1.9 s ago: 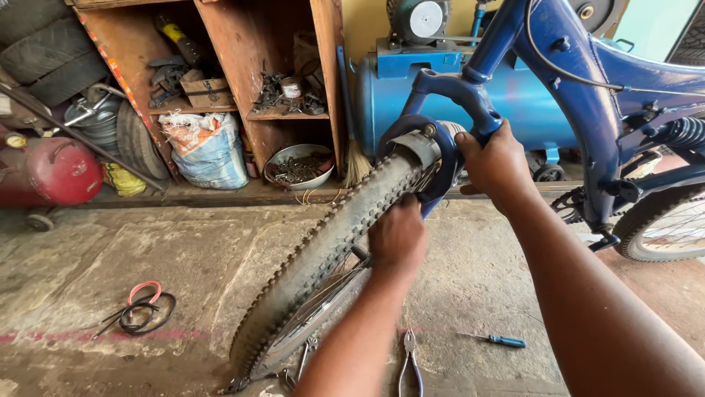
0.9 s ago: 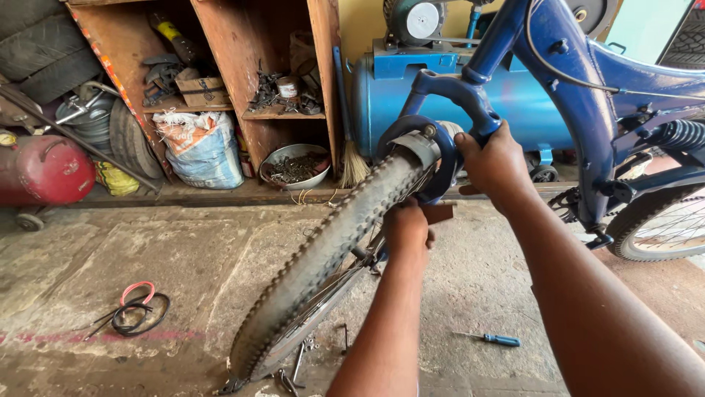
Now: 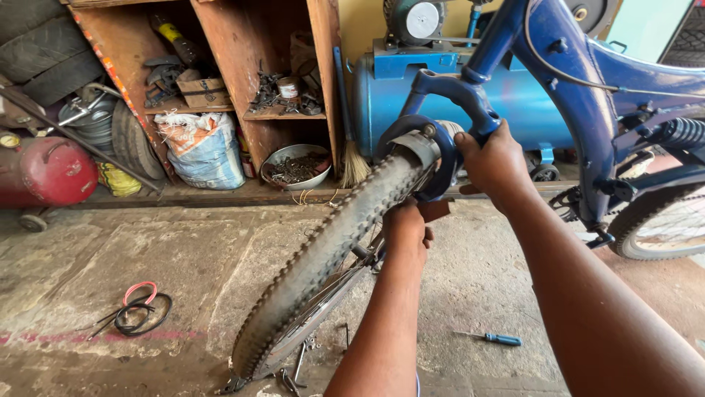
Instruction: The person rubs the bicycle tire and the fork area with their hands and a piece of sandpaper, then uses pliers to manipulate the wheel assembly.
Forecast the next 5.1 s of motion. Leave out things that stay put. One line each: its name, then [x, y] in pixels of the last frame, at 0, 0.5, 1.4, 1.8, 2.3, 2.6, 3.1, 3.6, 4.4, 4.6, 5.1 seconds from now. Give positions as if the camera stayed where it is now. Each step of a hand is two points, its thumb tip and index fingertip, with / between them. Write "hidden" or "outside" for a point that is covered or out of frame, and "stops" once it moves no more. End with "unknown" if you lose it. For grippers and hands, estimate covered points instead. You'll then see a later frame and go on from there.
piece of sandpaper: [435, 210] [438, 217] [440, 258] [439, 256] [415, 241] [402, 230] [414, 235] [403, 233] [401, 206] [397, 205] [435, 234]
bicycle front wheel with blue fork: [329, 259] [329, 260] [336, 252] [330, 253] [333, 255] [333, 255] [333, 255] [326, 249] [314, 241] stops
left hand: [410, 204]/[418, 208] [411, 205]/[429, 213] [426, 203]/[410, 202] [402, 198]/[411, 217] [407, 220]/[404, 221] [398, 222]/[397, 222] [411, 237]/[388, 221] [363, 201]/[359, 160] [354, 197]/[354, 158] stops
right hand: [455, 136]/[475, 133] [457, 136]/[476, 132] [439, 237]/[434, 240] [441, 235]/[434, 236] [416, 227]/[406, 226] [406, 229]/[400, 233] [420, 244]/[414, 230] [411, 250]/[396, 228] [418, 222]/[387, 207] [422, 222]/[396, 207] [442, 251]/[423, 234]

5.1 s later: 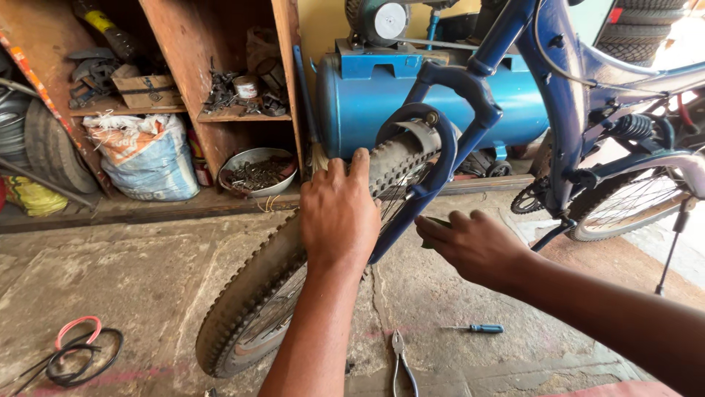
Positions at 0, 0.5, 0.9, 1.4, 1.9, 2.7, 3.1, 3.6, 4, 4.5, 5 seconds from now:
piece of sandpaper: [434, 226] [406, 196] [420, 220] [404, 197] [396, 196] [420, 243] [478, 192] [508, 191] [494, 196] [480, 193] [471, 183]
bicycle front wheel with blue fork: [314, 248] [311, 243] [313, 247] [315, 244] [322, 244] [333, 235] [359, 243] [343, 250] [361, 246] [361, 235] [388, 239]
left hand: [359, 192]/[355, 151] [363, 196]/[355, 149] [367, 197]/[355, 148] [370, 203]/[358, 149] [379, 206]/[361, 151] [401, 186]/[386, 161] [435, 221]/[428, 209] [401, 190]/[401, 206] [418, 198]/[421, 220] [385, 214]/[327, 182] [429, 235]/[386, 205]
right hand: [444, 242]/[421, 227] [431, 218]/[394, 203] [428, 239]/[409, 218] [408, 217]/[390, 186] [405, 217]/[399, 185] [430, 249]/[416, 227] [477, 202]/[471, 175] [506, 201]/[498, 178] [492, 207]/[484, 183] [484, 206]/[470, 189] [473, 191]/[462, 173]

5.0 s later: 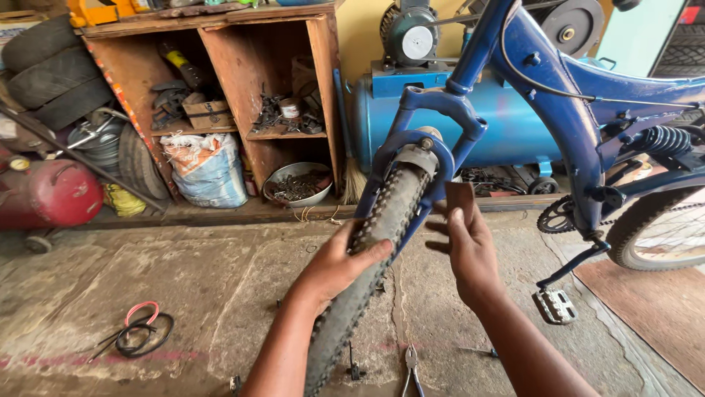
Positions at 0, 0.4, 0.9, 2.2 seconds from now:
piece of sandpaper: [460, 202] [457, 187] [480, 186] [402, 167]
bicycle front wheel with blue fork: [369, 251] [380, 262] [379, 271] [380, 263]
left hand: [401, 250]/[375, 220] [415, 257]/[400, 230] [468, 262]/[416, 215] [391, 203]/[403, 220]
right hand: [459, 210]/[455, 192] [453, 198]/[452, 180] [478, 195]/[469, 182] [411, 190]/[408, 156]

